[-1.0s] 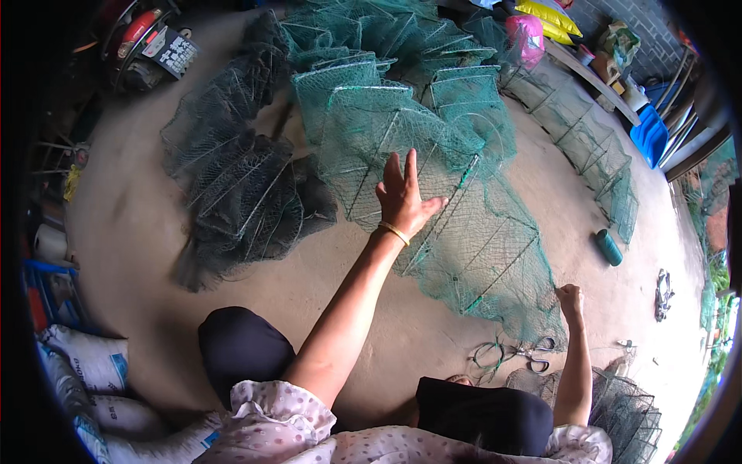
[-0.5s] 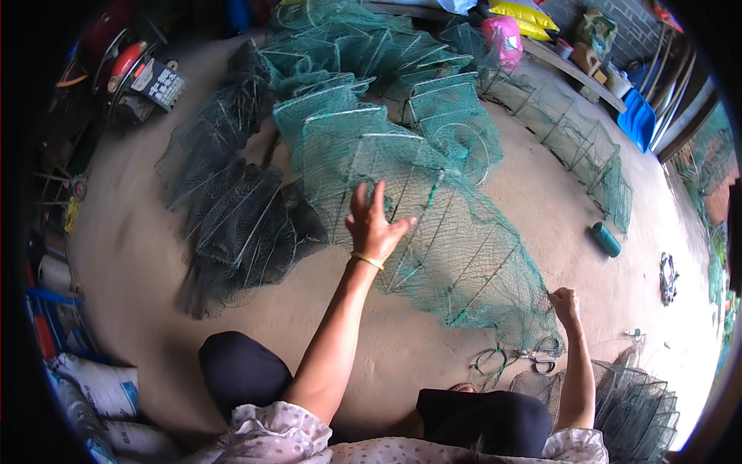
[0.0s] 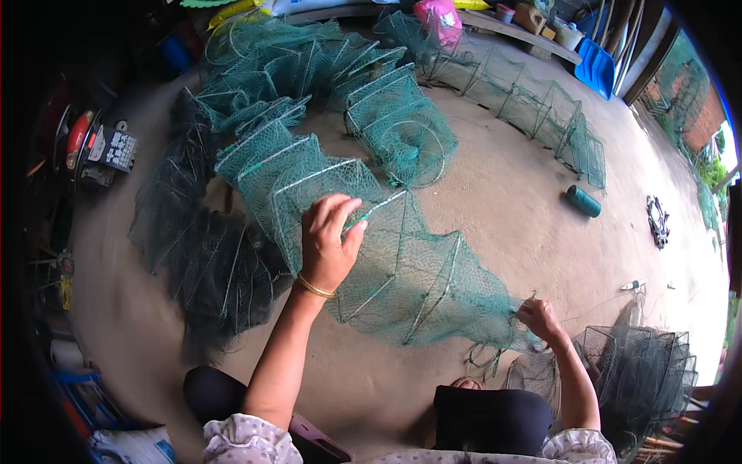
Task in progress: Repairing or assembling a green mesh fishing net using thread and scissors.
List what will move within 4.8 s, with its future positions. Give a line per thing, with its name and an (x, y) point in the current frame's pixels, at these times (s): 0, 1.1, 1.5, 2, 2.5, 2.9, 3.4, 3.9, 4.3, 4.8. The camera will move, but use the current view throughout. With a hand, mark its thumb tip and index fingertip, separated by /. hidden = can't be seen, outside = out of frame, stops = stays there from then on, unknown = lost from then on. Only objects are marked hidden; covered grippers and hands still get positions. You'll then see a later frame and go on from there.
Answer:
long green mesh fishing net trap: (336, 209) (311, 253) (322, 244) (304, 228) (305, 228) (332, 254) (317, 294) (306, 297) (295, 295) (296, 297)
left hand: (356, 222)/(356, 204) (270, 180)/(271, 164) (250, 135)/(243, 138) (215, 147)/(211, 143) (239, 142)/(242, 127) (378, 224)/(394, 209) (261, 301)/(276, 286) (254, 322)/(271, 302) (260, 331)/(276, 309) (259, 337)/(277, 314)
right hand: (521, 313)/(524, 314) (481, 401)/(490, 401) (478, 398)/(485, 398) (457, 364)/(462, 363) (451, 369)/(456, 369) (437, 377)/(442, 376) (418, 395)/(422, 392) (407, 403)/(411, 399) (424, 365)/(433, 345) (447, 369)/(453, 367)

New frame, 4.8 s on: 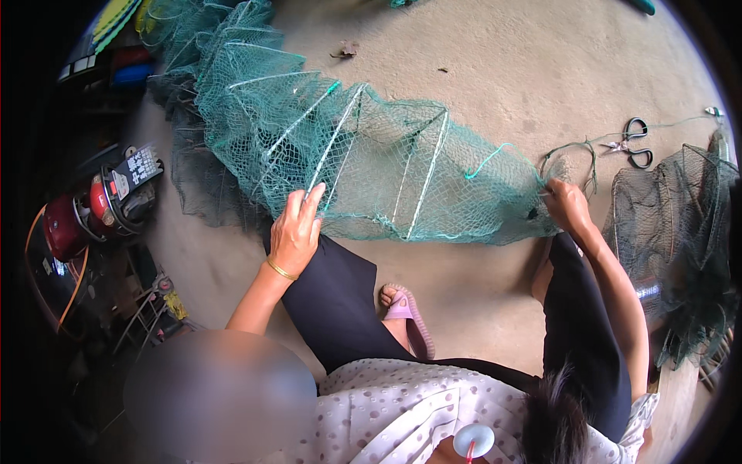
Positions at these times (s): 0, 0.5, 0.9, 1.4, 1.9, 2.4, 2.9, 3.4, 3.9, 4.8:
long green mesh fishing net trap: (339, 157) (339, 163) (338, 167) (293, 153) (290, 117) (293, 115) (306, 122) (336, 140) (357, 136) (313, 135)
left hand: (317, 219)/(321, 185) (334, 235)/(335, 198) (300, 91)/(297, 70) (182, 88)/(180, 94) (157, 73)/(154, 78) (165, 64)/(162, 70) (163, 67)/(162, 74) (189, 104)/(184, 107) (332, 53)/(312, 39) (183, 129)/(183, 128)
right hand: (544, 193)/(550, 190) (540, 217)/(546, 215) (535, 221)/(538, 220) (538, 226)/(543, 224) (538, 223)/(545, 219) (541, 217)/(549, 211) (537, 214)/(547, 213) (534, 220)/(541, 220) (530, 227)/(536, 224) (530, 238)/(532, 231)

